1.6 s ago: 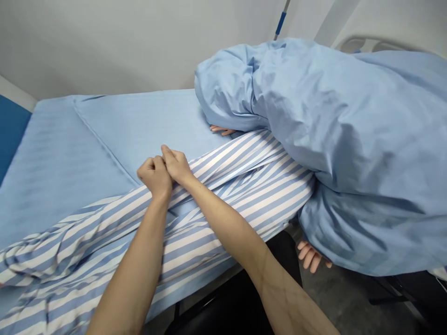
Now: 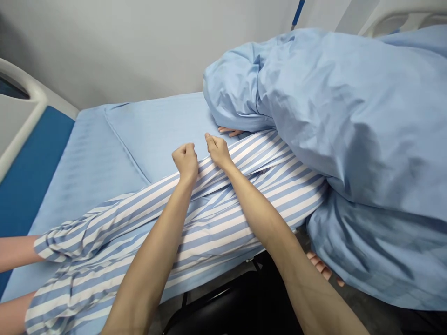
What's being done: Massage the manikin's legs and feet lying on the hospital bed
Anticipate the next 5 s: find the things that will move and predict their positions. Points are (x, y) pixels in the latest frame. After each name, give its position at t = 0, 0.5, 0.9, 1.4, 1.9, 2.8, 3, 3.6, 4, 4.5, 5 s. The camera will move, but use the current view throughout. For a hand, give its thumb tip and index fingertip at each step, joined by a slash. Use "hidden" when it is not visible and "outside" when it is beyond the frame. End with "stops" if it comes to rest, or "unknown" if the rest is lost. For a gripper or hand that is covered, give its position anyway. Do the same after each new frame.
left hand: (191, 142)/(193, 153) (199, 139)/(208, 151) (205, 136)/(211, 150) (219, 131)/(227, 141) (223, 132)/(229, 143) (233, 132)/(236, 144) (171, 147)/(170, 159) (96, 202)/(109, 207) (89, 200)/(97, 211) (103, 192)/(115, 201) (112, 187)/(118, 201)
right hand: (203, 130)/(208, 148) (203, 127)/(209, 143) (218, 127)/(223, 143) (221, 122)/(220, 136) (233, 119)/(228, 132) (258, 116)/(253, 128) (256, 119)/(254, 131) (118, 160)/(125, 175) (94, 198)/(106, 207) (93, 184)/(107, 201) (112, 180)/(123, 195)

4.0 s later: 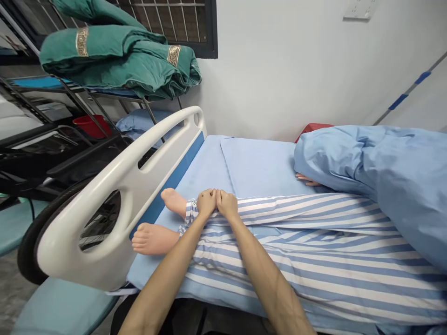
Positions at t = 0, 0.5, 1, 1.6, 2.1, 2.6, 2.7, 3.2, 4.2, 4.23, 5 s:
left hand: (215, 190)/(216, 199) (224, 189)/(227, 198) (231, 189)/(231, 199) (237, 190)/(240, 200) (246, 186)/(243, 197) (246, 188)/(247, 200) (246, 188)/(246, 200) (256, 183)/(258, 194) (263, 181)/(265, 192) (264, 183)/(266, 193) (269, 185)/(270, 196)
right hand: (219, 191)/(218, 199) (227, 183)/(227, 196) (235, 185)/(236, 197) (239, 182)/(244, 194) (249, 184)/(250, 196) (249, 181)/(254, 193) (253, 182)/(256, 194) (261, 183)/(260, 195) (269, 183)/(269, 195) (270, 183)/(269, 195) (283, 180)/(283, 194)

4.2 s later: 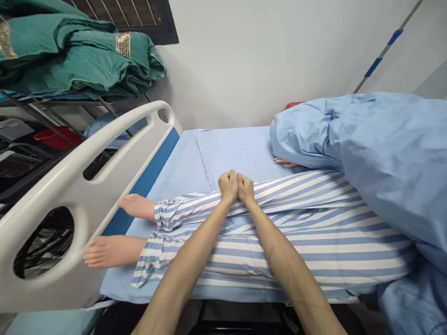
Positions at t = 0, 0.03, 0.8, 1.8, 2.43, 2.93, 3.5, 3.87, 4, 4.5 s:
left hand: (231, 172)/(232, 183) (232, 173)/(234, 184) (239, 175)/(239, 186) (253, 172)/(257, 183) (260, 174)/(264, 181) (263, 165)/(269, 173) (268, 168)/(273, 179) (273, 159)/(280, 169) (273, 160)/(279, 168) (275, 164)/(280, 170)
right hand: (237, 173)/(239, 186) (238, 173)/(239, 185) (250, 168)/(252, 182) (260, 168)/(259, 180) (259, 171)/(258, 176) (274, 163)/(273, 177) (271, 164)/(269, 173) (283, 159)/(282, 171) (284, 158)/(284, 171) (281, 163)/(278, 173)

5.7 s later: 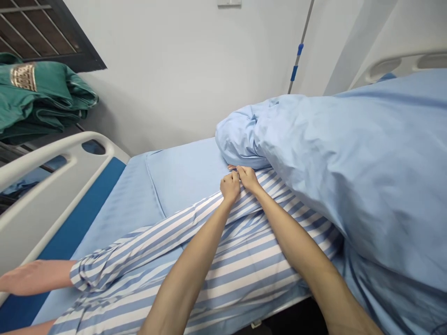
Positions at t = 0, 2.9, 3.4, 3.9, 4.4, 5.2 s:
left hand: (233, 171)/(240, 180) (100, 293)/(118, 291) (100, 297)/(114, 288) (112, 287)/(125, 285) (110, 282)/(119, 298) (142, 281)/(139, 301)
right hand: (235, 165)/(232, 174) (65, 305)/(87, 317) (83, 310)/(91, 331) (112, 285)/(110, 305) (140, 278)/(141, 289) (141, 261)/(147, 270)

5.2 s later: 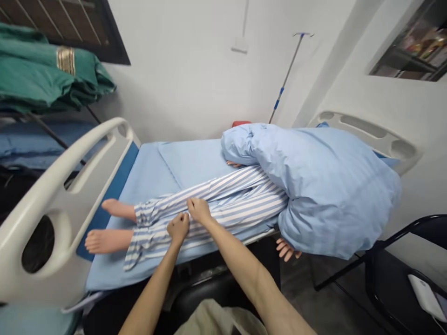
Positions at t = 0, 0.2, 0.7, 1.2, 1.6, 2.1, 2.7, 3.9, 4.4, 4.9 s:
left hand: (185, 216)/(185, 224) (183, 214)/(181, 224) (190, 211)/(191, 220) (192, 213)/(193, 220) (194, 204)/(194, 212) (200, 211)/(200, 218) (211, 202)/(216, 211) (225, 201)/(228, 210) (229, 197)/(229, 206) (236, 199)/(238, 203)
right hand: (190, 201)/(189, 209) (199, 205)/(198, 212) (198, 207)/(199, 214) (206, 208)/(207, 215) (207, 208)/(207, 216) (212, 207)/(213, 213) (215, 200)/(218, 209) (227, 193)/(231, 202) (236, 198)/(238, 206) (238, 193)/(242, 200)

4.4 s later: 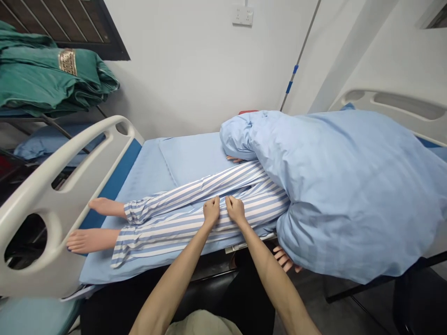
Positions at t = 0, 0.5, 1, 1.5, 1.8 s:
left hand: (218, 196)/(216, 207) (228, 198)/(231, 203) (234, 192)/(236, 202) (237, 193)/(240, 203) (237, 193)/(240, 204)
right hand: (227, 197)/(228, 206) (229, 192)/(232, 201) (238, 192)/(240, 201) (240, 188)/(242, 197) (248, 190)/(248, 199)

